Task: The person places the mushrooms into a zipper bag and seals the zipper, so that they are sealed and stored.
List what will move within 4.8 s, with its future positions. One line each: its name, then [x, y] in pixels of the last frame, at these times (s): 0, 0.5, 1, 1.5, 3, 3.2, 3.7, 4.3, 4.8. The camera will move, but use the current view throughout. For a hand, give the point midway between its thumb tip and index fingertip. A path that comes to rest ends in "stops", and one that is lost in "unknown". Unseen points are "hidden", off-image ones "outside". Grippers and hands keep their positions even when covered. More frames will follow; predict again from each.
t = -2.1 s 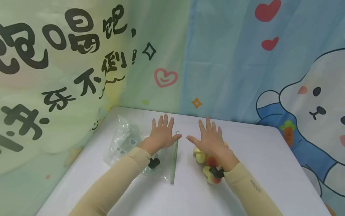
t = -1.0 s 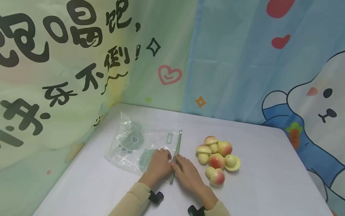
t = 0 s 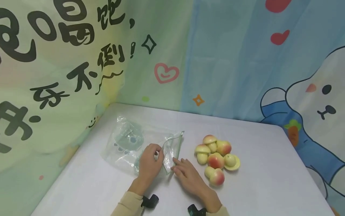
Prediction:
yellow toy mushroom with red cap: [215, 176] [215, 176] [215, 176] [215, 176] [213, 175] [213, 176] [201, 161] [176, 150] [170, 149]
left hand: [166, 151] [159, 145] [158, 146] [164, 144] [163, 144] [163, 144] [163, 144] [162, 144] [160, 145]
right hand: [177, 166] [178, 165] [178, 167] [178, 165] [216, 172] [216, 172] [204, 160] [182, 147] [175, 147]

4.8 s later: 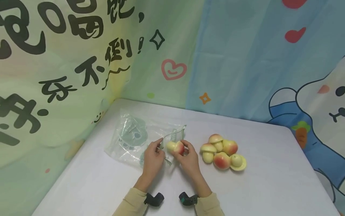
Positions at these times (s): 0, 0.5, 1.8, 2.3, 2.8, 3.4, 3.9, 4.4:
yellow toy mushroom with red cap: [208, 152] [208, 152] [208, 150] [206, 151] [205, 151] [201, 149] [186, 150] [179, 150]
left hand: [166, 143] [169, 140] [170, 142] [170, 142] [170, 142] [170, 142] [171, 142] [174, 144]
right hand: [181, 145] [177, 148] [211, 144] [208, 148] [207, 149] [204, 147] [191, 148] [184, 149]

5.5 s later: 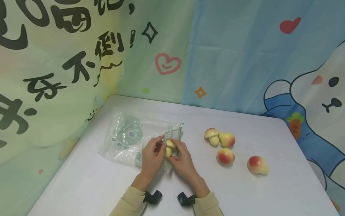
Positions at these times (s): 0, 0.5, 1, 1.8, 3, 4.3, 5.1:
yellow toy mushroom with red cap: [170, 148] [167, 149] [148, 141] stops
yellow toy mushroom with red cap: [225, 156] [225, 156] [225, 156] [226, 156] [194, 149] [170, 149] [166, 150]
right hand: [173, 147] [178, 145] [207, 139] [232, 148] [197, 147] [172, 148] [169, 148]

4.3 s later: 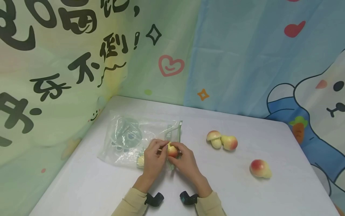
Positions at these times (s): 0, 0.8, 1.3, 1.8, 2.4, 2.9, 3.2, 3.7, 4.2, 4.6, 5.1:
yellow toy mushroom with red cap: [260, 169] [260, 169] [260, 169] [260, 169] [260, 169] [260, 169] [261, 166] [259, 165] [256, 158] [241, 150] [218, 146]
right hand: [174, 150] [172, 150] [187, 145] [224, 141] [259, 147] [279, 156] [267, 158] [259, 160] [257, 152] [241, 145] [219, 143]

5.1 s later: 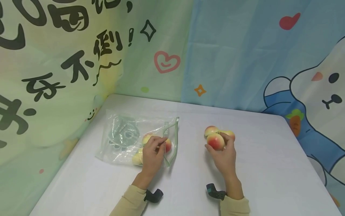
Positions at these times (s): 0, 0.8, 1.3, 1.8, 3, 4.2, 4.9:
yellow toy mushroom with red cap: [216, 142] [184, 148] [178, 148] [172, 150] hidden hidden hidden
right hand: [216, 139] [186, 148] [181, 148] [174, 150] [173, 148] [232, 137] [232, 136]

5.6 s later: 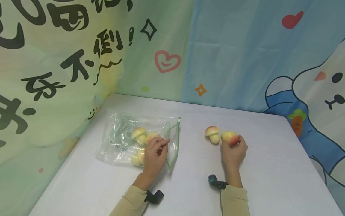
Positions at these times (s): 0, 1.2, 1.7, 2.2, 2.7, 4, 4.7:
yellow toy mushroom with red cap: [230, 139] [194, 139] [179, 145] [174, 146] [171, 148] [164, 150] [164, 150]
right hand: [234, 137] [199, 138] [184, 144] [179, 145] [175, 149] [221, 136] [219, 134]

